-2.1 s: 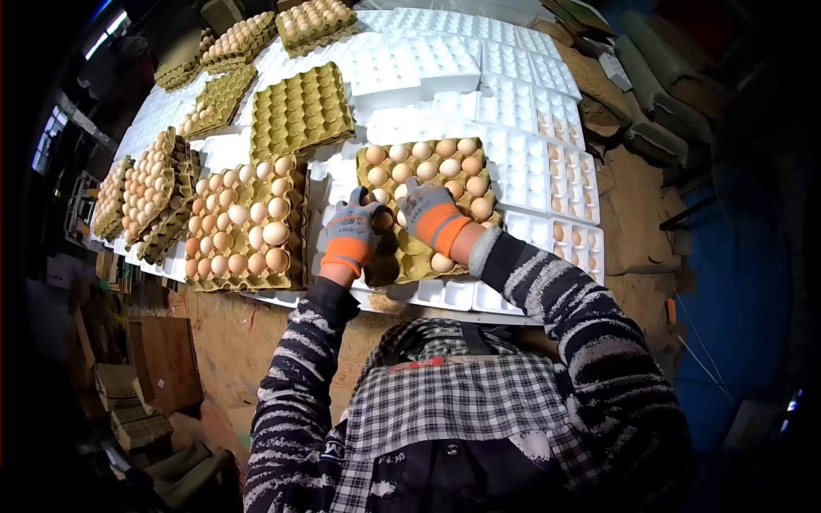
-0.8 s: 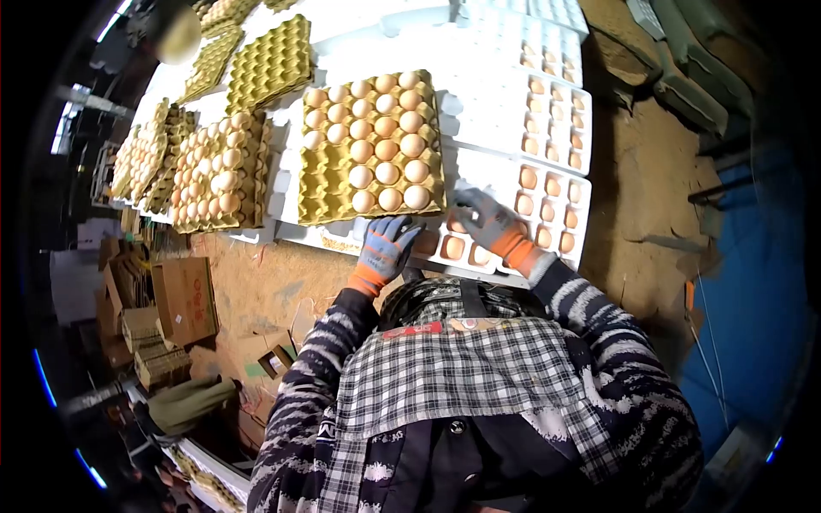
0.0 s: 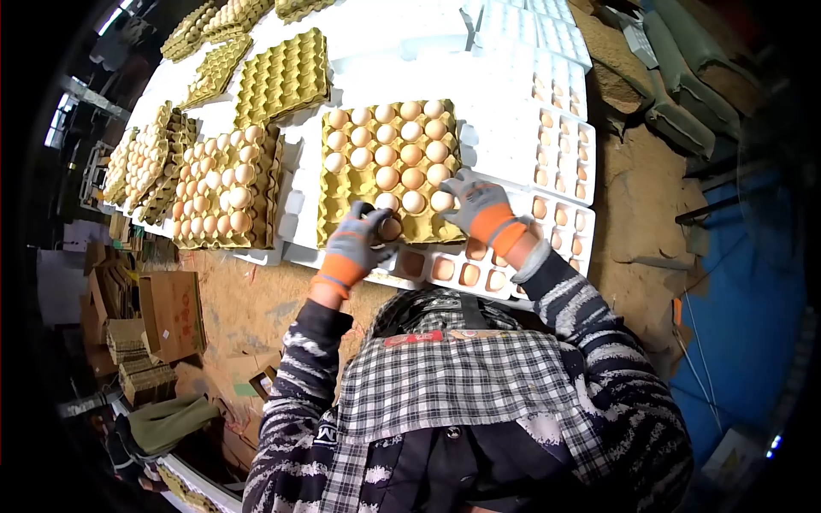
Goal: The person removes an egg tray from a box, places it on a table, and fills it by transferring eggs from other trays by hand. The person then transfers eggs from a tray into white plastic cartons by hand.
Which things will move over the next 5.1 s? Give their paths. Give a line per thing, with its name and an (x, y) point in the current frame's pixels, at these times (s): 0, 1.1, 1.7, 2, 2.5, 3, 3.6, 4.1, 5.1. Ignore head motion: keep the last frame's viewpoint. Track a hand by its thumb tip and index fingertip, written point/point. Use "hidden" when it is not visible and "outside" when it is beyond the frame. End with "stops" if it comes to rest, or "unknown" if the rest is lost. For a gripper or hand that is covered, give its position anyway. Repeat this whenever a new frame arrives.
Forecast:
handful of eggs: (387, 224) (478, 207) (489, 169) hidden hidden hidden hidden hidden hidden
handful of eggs: (444, 200) (523, 214) (526, 166) (513, 160) hidden hidden hidden hidden hidden
handful of eggs: hidden hidden hidden (365, 146) (354, 166) (370, 150) (478, 137) (480, 128) hidden
handful of eggs: hidden hidden hidden hidden (465, 145) (419, 130) (522, 149) (522, 132) hidden
left hand: (384, 240)/(384, 211) (472, 225)/(487, 199) (509, 166)/(511, 142) (467, 183)/(471, 154) (369, 179)/(371, 157) (364, 163)/(373, 137) (468, 156)/(481, 136) (484, 128)/(482, 125) (334, 159)/(334, 136)
right hand: (446, 215)/(448, 184) (523, 230)/(517, 209) (521, 165)/(523, 143) (504, 165)/(505, 136) (447, 155)/(445, 133) (419, 142)/(416, 125) (519, 147)/(524, 138) (516, 121)/(512, 107) (459, 115)/(459, 102)

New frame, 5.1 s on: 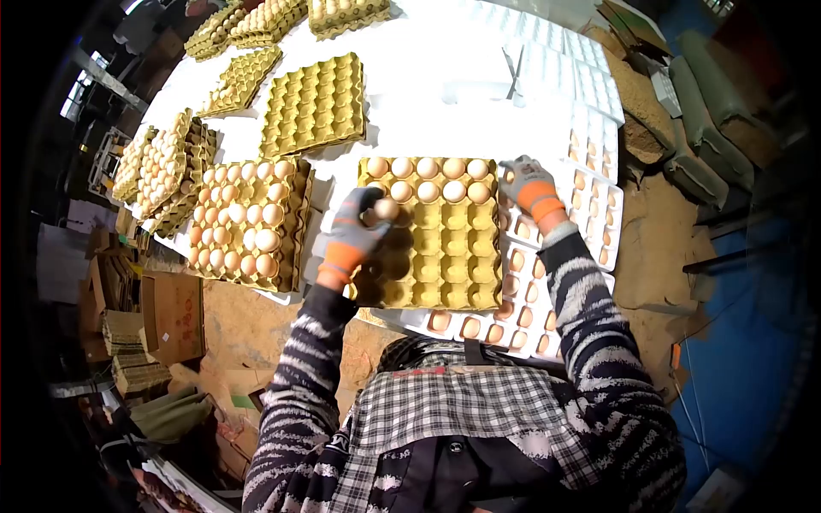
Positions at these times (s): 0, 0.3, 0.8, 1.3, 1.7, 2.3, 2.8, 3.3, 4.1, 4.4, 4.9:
handful of eggs: (381, 210) (370, 215) (367, 186) (373, 168) (532, 148) (482, 133) hidden hidden hidden hidden hidden
handful of eggs: (440, 191) (426, 191) (415, 174) (439, 159) (546, 166) (537, 160) hidden hidden hidden hidden hidden
handful of eggs: hidden hidden hidden hidden (391, 166) (391, 166) (396, 167) (401, 167) (423, 136) (429, 135) hidden
handful of eggs: hidden hidden hidden hidden hidden hidden (476, 185) (476, 191) (491, 132) (459, 126) (456, 138)
left hand: (376, 218)/(377, 193) (361, 229)/(368, 201) (367, 201)/(367, 174) (371, 171)/(378, 154) (531, 156)/(532, 140) (490, 132)/(492, 117) (443, 167)/(460, 144) (396, 173)/(410, 151) (422, 142)/(422, 125) (433, 137)/(434, 127) (451, 166)/(457, 146)
right hand: (502, 178)/(502, 163) (422, 200)/(419, 183) (409, 183)/(411, 158) (447, 164)/(453, 149) (545, 173)/(546, 160) (558, 164)/(562, 145) (475, 173)/(472, 158) (480, 201)/(475, 178) (472, 146)/(479, 135) (454, 133)/(451, 124) (483, 146)/(473, 140)

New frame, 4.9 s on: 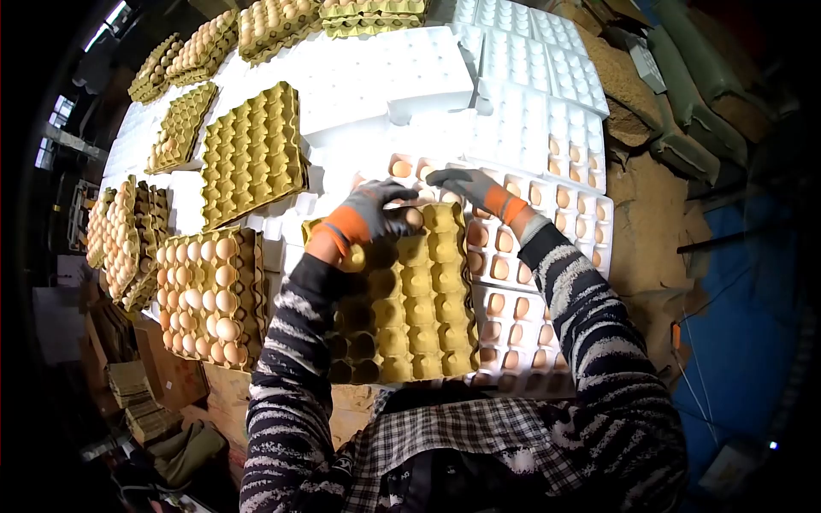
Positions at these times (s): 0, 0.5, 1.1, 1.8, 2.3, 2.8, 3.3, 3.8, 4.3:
yellow pulp egg tray: (395, 292) (389, 293) (223, 117) (252, 150) stops
cracked brown egg: (412, 219) (263, 280) (285, 429) (262, 465) (213, 415) (228, 280) hidden hidden hidden
left hand: (404, 222)/(409, 193) (272, 308)/(247, 268) (288, 445)/(264, 430) (260, 474)/(238, 474) (226, 459)/(207, 458) (263, 438)/(263, 439) (267, 416)/(269, 415) (263, 425)/(267, 424) (228, 419)/(223, 410)
right hand: (443, 183)/(430, 175) (440, 377)/(398, 358) (255, 194)/(228, 181) (208, 455)/(180, 447) (206, 431)/(202, 418) (221, 291)/(226, 286) (230, 254)/(232, 246) (212, 311)/(208, 304) (181, 426)/(169, 419)

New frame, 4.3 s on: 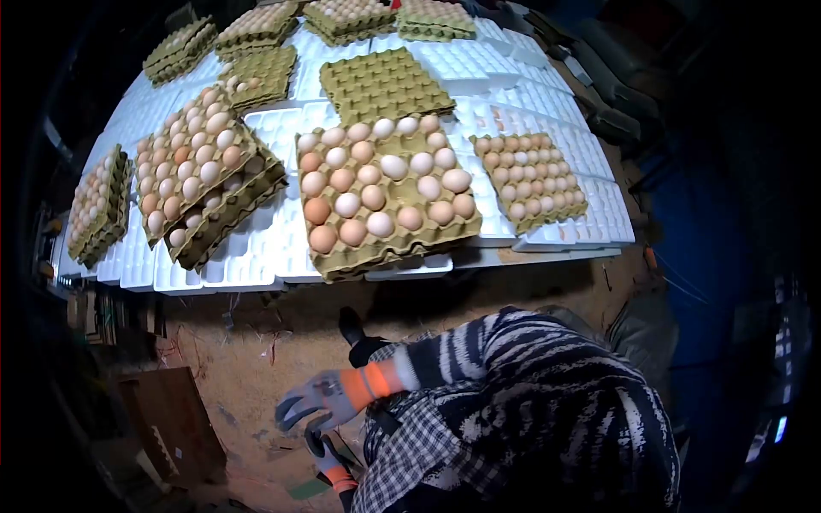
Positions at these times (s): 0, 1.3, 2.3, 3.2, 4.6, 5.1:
handful of eggs: hidden (513, 191) (534, 96) (505, 91) hidden hidden
handful of eggs: hidden (529, 167) (518, 111) (525, 104) stops
handful of eggs: hidden hidden hidden hidden (514, 145) (528, 101)
handful of eggs: hidden hidden hidden hidden (535, 145) (562, 108)
left hand: (324, 437)/(309, 430) (515, 204)/(510, 183) (535, 104)/(533, 88) (503, 87)/(506, 77) (513, 158)/(514, 141) (533, 110)/(526, 94)
right hand: (316, 426)/(288, 422) (556, 165)/(542, 152) (535, 105)/(532, 98) (547, 100)/(544, 91) (535, 152)/(529, 150) (559, 110)/(559, 106)

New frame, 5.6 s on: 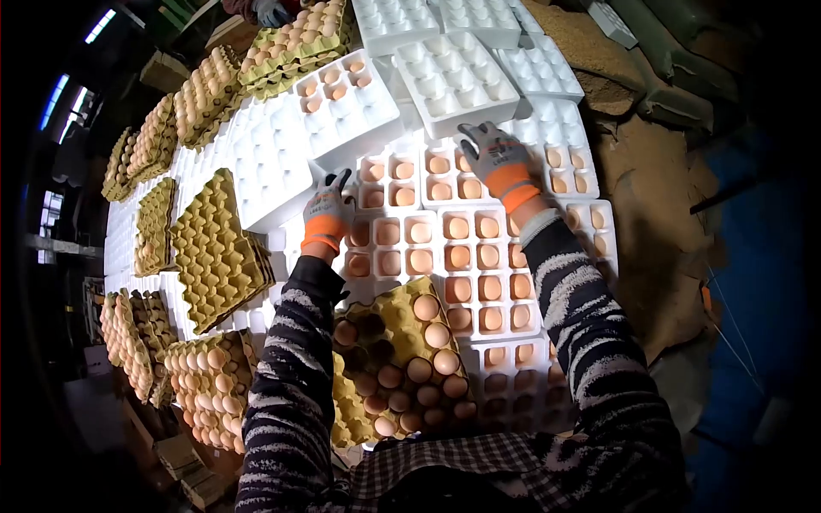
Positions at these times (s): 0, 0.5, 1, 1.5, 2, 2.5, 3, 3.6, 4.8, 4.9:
handful of eggs: (472, 154) (458, 180) hidden hidden hidden hidden hidden hidden hidden hidden
handful of eggs: hidden (341, 335) (341, 342) (304, 371) (292, 348) (290, 275) hidden hidden hidden hidden
handful of eggs: (431, 321) (431, 321) (429, 320) (430, 320) (312, 331) (323, 246) hidden hidden hidden hidden
handful of eggs: hidden hidden hidden hidden hidden hidden (358, 388) (354, 399) (262, 340) (266, 336)
handful of eggs: hidden hidden hidden hidden hidden hidden (425, 339) (449, 361) (294, 309) (287, 314)
left hand: (350, 194)/(349, 166) (326, 189)/(332, 169) (339, 350)/(339, 327) (306, 380)/(301, 362) (293, 354)/(283, 334) (293, 268)/(293, 248) (324, 312)/(319, 283) (355, 399)/(344, 370) (280, 334)/(264, 320) (278, 328)/(261, 313)
right hand: (465, 148)/(463, 133) (473, 220)/(466, 196) (418, 329)/(420, 308) (415, 326)/(403, 305) (310, 345)/(300, 320) (310, 248)/(303, 225) (424, 341)/(410, 320) (453, 375)/(443, 352) (291, 318)/(282, 303) (283, 324)/(273, 309)

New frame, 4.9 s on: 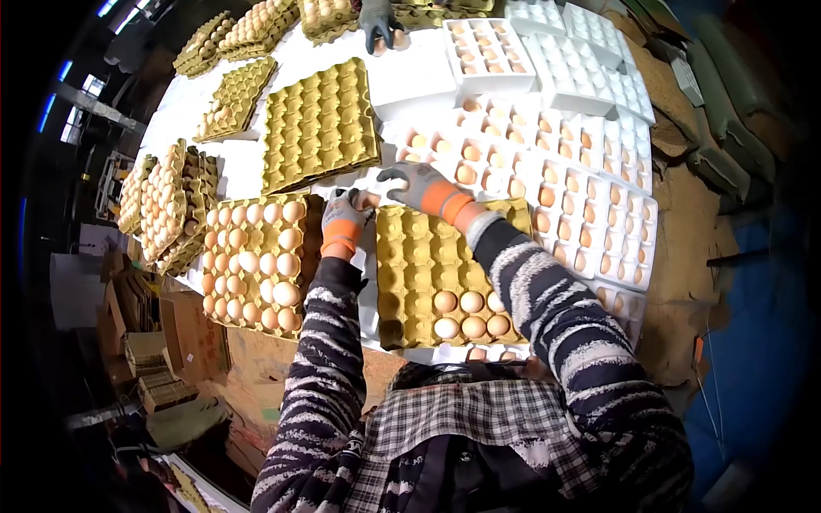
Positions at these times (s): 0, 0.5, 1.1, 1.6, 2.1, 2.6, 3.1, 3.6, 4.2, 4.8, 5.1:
yellow pulp egg tray: (454, 274) (454, 274) (568, 280) (600, 275) stops
handful of eggs: (446, 314) (446, 314) (446, 314) (446, 314) (446, 314) (588, 291) (553, 268) (425, 196) (422, 205) hidden hidden
handful of eggs: hidden hidden hidden (602, 313) (595, 324) (610, 304) (627, 329) (505, 218) (483, 200) hidden hidden
left hand: (369, 205)/(355, 188) (360, 223)/(352, 205) (507, 264)/(502, 224) (410, 181)/(416, 160) (486, 258)/(507, 229) (588, 309)/(603, 282) (556, 286)/(563, 257) (434, 208)/(434, 183) (427, 217)/(434, 195) (617, 324)/(638, 303) (639, 304)/(645, 285)
right hand: (392, 193)/(384, 179) (508, 210)/(517, 181) (620, 318)/(640, 294) (642, 311)/(663, 299) (599, 339)/(607, 320) (614, 322)/(628, 299) (618, 342)/(629, 324) (512, 235)/(501, 223) (483, 201)/(477, 189) (628, 352)/(635, 338) (633, 335)/(651, 313)

